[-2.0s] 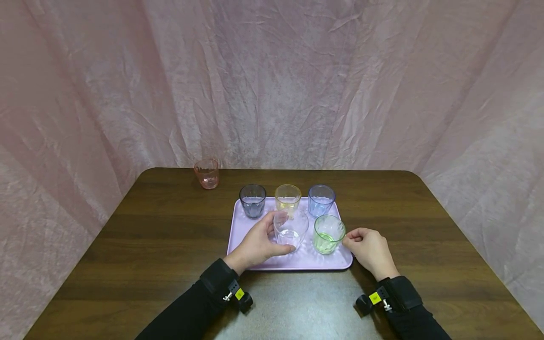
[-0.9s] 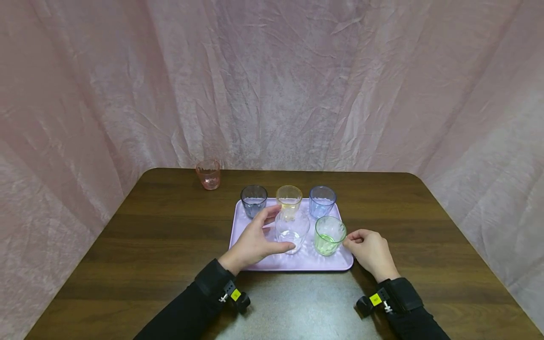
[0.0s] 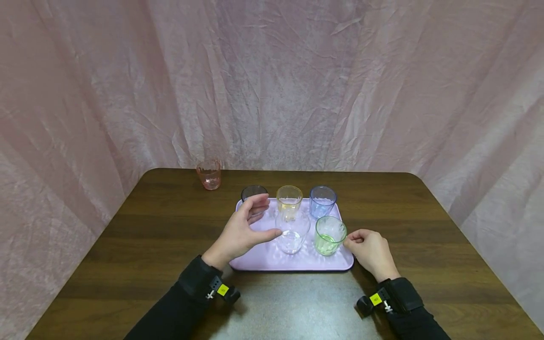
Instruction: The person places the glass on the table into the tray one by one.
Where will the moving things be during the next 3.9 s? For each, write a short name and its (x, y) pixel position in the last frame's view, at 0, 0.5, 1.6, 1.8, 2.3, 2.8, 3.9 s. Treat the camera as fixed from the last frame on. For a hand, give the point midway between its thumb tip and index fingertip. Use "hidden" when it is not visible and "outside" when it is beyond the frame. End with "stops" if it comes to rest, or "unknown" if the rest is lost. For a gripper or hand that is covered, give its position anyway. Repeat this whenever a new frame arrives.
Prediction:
left hand: (272, 214) (262, 205) (223, 177) (219, 179) (208, 178) (204, 176) (206, 173)

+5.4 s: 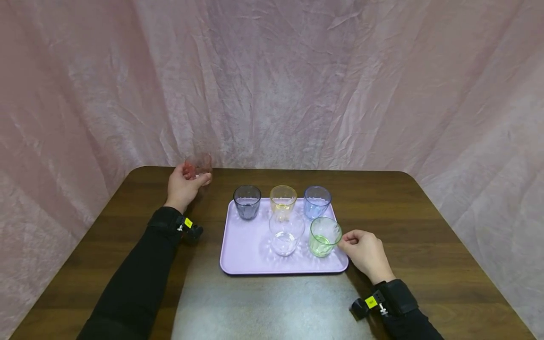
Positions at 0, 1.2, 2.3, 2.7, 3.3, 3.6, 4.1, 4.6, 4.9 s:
pink glass: (199, 168) (205, 163) (221, 175) (225, 181) (232, 191) (236, 201) (243, 217) (247, 228) (247, 232)
left hand: (199, 169) (205, 164) (218, 176) (223, 181) (231, 193) (235, 204) (242, 219) (244, 230) (245, 236)

